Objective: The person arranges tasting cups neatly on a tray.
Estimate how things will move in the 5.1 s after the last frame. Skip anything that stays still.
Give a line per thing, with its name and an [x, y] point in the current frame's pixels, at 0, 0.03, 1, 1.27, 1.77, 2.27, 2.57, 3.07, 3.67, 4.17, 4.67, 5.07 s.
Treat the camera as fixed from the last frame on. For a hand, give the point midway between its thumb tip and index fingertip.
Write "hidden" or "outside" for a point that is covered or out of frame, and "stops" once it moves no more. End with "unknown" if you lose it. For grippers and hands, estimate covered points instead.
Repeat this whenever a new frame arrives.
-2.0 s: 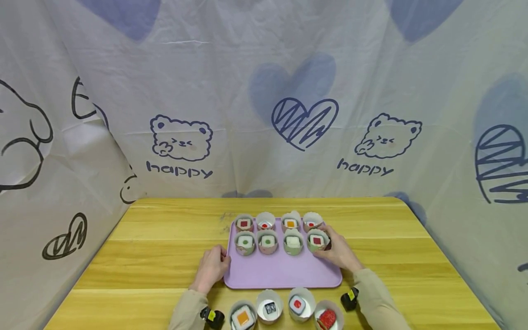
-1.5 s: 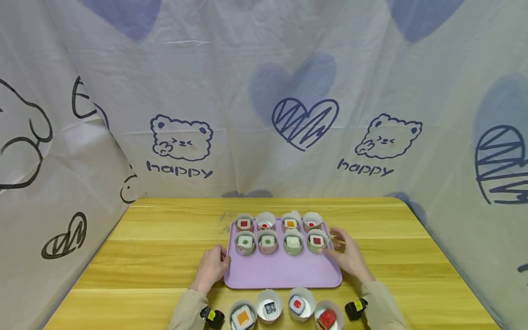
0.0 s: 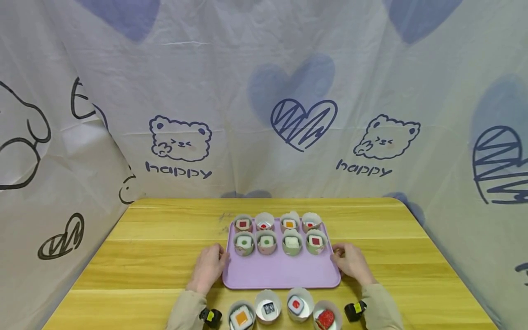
paper cup with orange-centered sushi: [241, 317] [241, 317] [241, 317] [243, 317] [244, 317] [240, 311] [238, 293] [240, 271] [241, 264] stops
left hand: [227, 251] [227, 250] [249, 297] [250, 307] [248, 309] [242, 305] [242, 295] [245, 272] [247, 263] stops

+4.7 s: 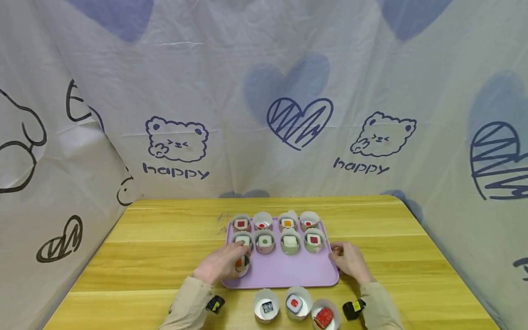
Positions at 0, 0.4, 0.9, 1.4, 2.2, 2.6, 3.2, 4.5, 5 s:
paper cup with black sushi: [266, 305] [266, 305] [266, 305] [266, 305] [266, 305] [266, 305] [266, 306] [268, 298] [267, 283]
left hand: [243, 262] [242, 261] [243, 261] [245, 258] [257, 276] [264, 291] [268, 297] [272, 286] [270, 272]

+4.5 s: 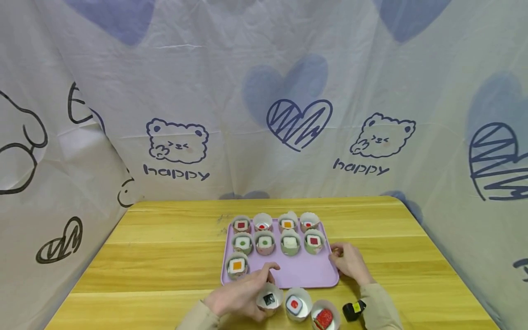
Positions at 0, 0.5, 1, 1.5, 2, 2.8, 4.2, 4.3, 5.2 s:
paper cup with black sushi: [268, 299] [267, 284] [267, 272] [265, 267] [265, 266] stops
left hand: [272, 287] [270, 273] [269, 263] [269, 259] [269, 263] [268, 260] [268, 258] [269, 258] [274, 255]

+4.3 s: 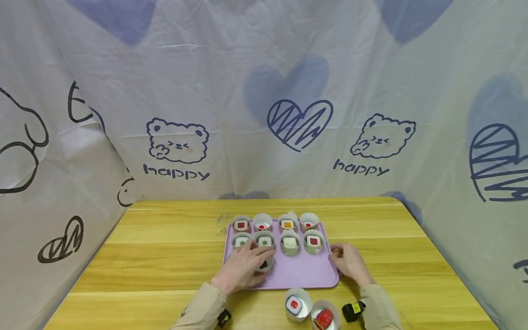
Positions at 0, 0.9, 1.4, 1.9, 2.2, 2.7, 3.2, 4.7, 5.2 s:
paper cup with red-dot white sushi: [298, 304] [298, 304] [298, 304] [298, 304] [298, 304] [297, 303] [298, 304] [298, 300] [297, 291]
left hand: [268, 258] [274, 255] [281, 264] [289, 286] [293, 293] [299, 297] [300, 298] [299, 295] [297, 286]

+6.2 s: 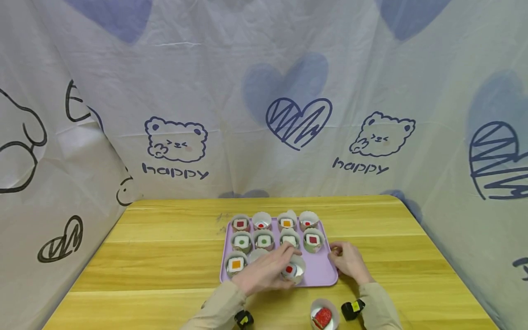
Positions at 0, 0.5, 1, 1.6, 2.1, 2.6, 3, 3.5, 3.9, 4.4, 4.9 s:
left hand: [294, 264] [294, 258] [293, 256] [292, 255] [292, 255] [292, 254] [278, 245] [220, 235] [221, 243] stops

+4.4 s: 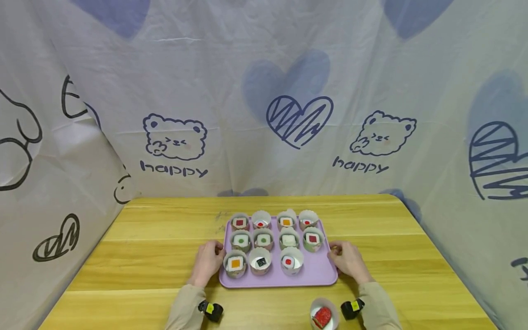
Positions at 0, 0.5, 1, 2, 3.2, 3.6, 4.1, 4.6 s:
paper cup with red roe sushi: [323, 314] [323, 314] [323, 314] [323, 314] [322, 314] [323, 312] [323, 308] [324, 300]
right hand: [324, 246] [324, 246] [321, 251] [311, 303] [312, 315] [315, 312] [315, 306] [312, 296]

